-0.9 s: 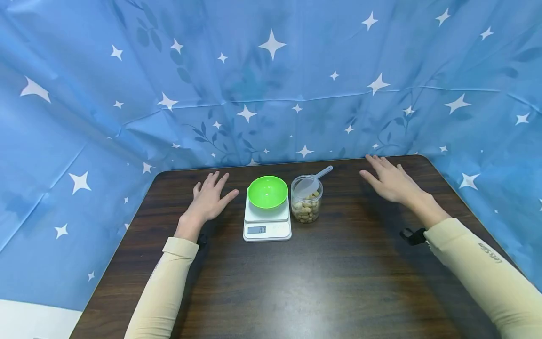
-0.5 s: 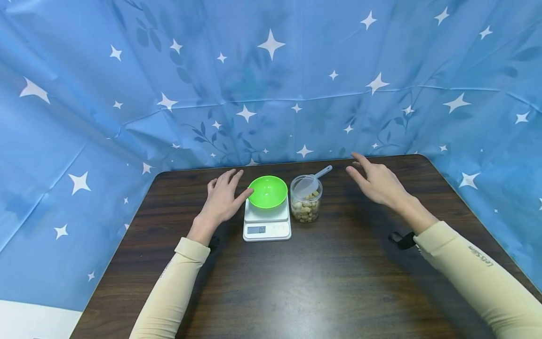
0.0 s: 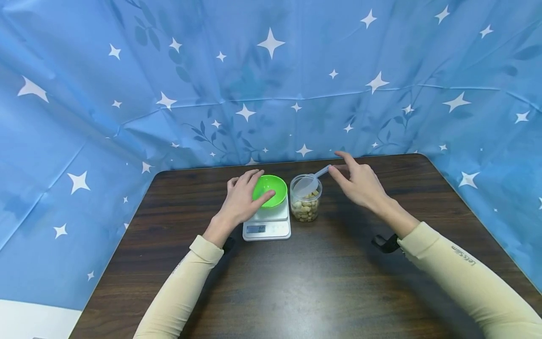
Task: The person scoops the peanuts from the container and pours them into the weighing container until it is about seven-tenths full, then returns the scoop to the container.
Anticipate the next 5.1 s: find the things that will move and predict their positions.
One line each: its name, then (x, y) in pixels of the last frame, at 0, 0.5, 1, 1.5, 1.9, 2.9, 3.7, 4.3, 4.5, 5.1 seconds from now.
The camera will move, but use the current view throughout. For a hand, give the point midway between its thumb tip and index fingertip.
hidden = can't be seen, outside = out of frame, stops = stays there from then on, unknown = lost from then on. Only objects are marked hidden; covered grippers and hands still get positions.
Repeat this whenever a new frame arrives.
translucent plastic scoop: (309, 183) (309, 183) (308, 183) (307, 181) (307, 181) (314, 172) (308, 178) (305, 180) stops
left hand: (273, 182) (292, 185) (304, 186) (310, 186) stops
right hand: (336, 160) (327, 161) (324, 163) (324, 160) (320, 159) (319, 153) (308, 166) (307, 166) (311, 163) (311, 162)

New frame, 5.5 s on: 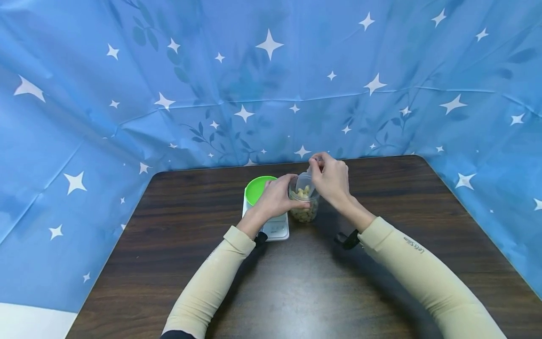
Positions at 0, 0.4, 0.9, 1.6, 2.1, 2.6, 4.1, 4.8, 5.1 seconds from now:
translucent plastic scoop: (305, 183) (304, 182) (302, 183) (302, 183) (303, 182) (307, 179) (313, 173) stops
scoopful of peanuts: (303, 192) (303, 192) (300, 191) (300, 191) (300, 189) (303, 186) (306, 181) stops
right hand: (315, 159) (311, 163) (311, 161) (310, 163) (313, 159) (320, 157) (332, 149) (334, 151) (339, 151)

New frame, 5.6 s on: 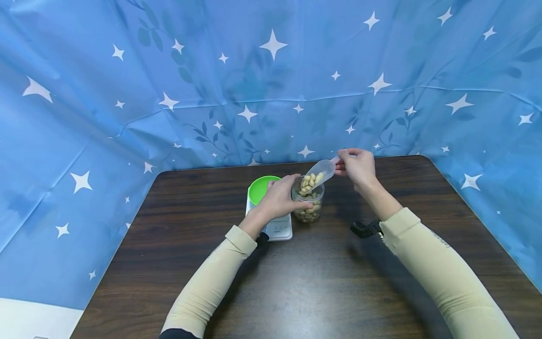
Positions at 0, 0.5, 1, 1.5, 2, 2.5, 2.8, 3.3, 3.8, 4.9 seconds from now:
translucent plastic scoop: (322, 171) (321, 170) (318, 166) (307, 166) (293, 167) (286, 171) (287, 167) (294, 166) (305, 163) (310, 174)
scoopful of peanuts: (311, 182) (310, 180) (308, 176) (298, 175) (285, 177) (273, 192) (268, 199) (268, 199) (268, 199) hidden
left hand: (311, 190) (309, 189) (290, 187) (273, 188) (269, 193) (268, 194) (268, 195) (273, 191) (287, 190) (308, 192)
right hand: (343, 151) (342, 149) (340, 146) (329, 144) (314, 146) (304, 145) (305, 142) (311, 139) (323, 135) (316, 153)

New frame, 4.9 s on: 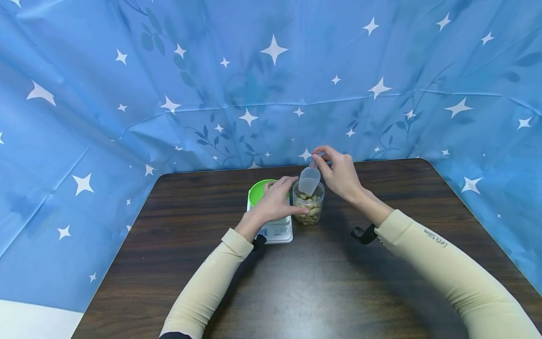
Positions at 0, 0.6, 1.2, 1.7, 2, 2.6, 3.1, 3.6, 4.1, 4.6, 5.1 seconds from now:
translucent plastic scoop: (311, 177) (308, 186) (307, 186) (309, 184) (309, 186) (309, 186) (306, 187) (308, 187) (310, 183) (312, 181) (307, 184)
right hand: (317, 155) (307, 175) (307, 176) (310, 165) (311, 165) (310, 164) (304, 168) (311, 162) (315, 155) (318, 153) (314, 157)

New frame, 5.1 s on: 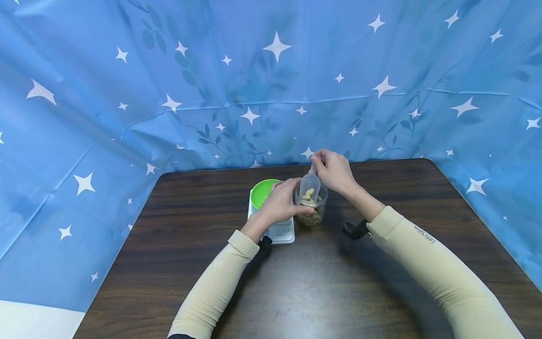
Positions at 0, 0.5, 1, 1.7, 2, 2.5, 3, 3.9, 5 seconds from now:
translucent plastic scoop: (310, 185) (311, 184) (314, 180) (317, 176) (318, 175) (318, 174) (317, 173) (305, 170) (290, 173)
scoopful of peanuts: (308, 195) (308, 196) (309, 191) (310, 188) (310, 186) (309, 183) (309, 180) (296, 177) (278, 191)
left hand: (314, 195) (314, 195) (314, 195) (314, 195) (314, 195) (314, 195) (311, 192) (276, 193) (271, 198)
right hand: (317, 157) (320, 159) (328, 155) (334, 154) (336, 154) (338, 155) (338, 153) (326, 150) (309, 148)

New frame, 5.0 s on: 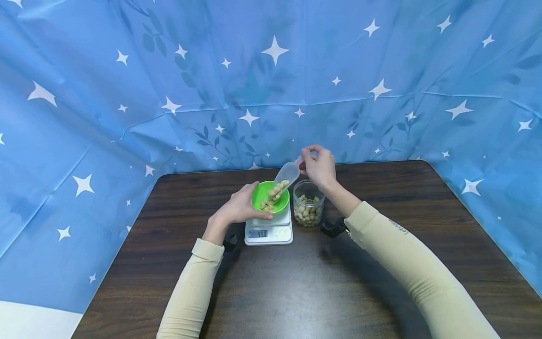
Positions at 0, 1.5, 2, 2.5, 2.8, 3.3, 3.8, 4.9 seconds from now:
translucent plastic scoop: (288, 174) (306, 167) (315, 169) (311, 177) (309, 183) (306, 188) (305, 190) (309, 186)
left hand: (270, 199) (272, 195) (284, 190) (302, 191) (308, 194) stops
right hand: (307, 149) (325, 139) (330, 142) (319, 155) (314, 165) (310, 174) (310, 169) (318, 159)

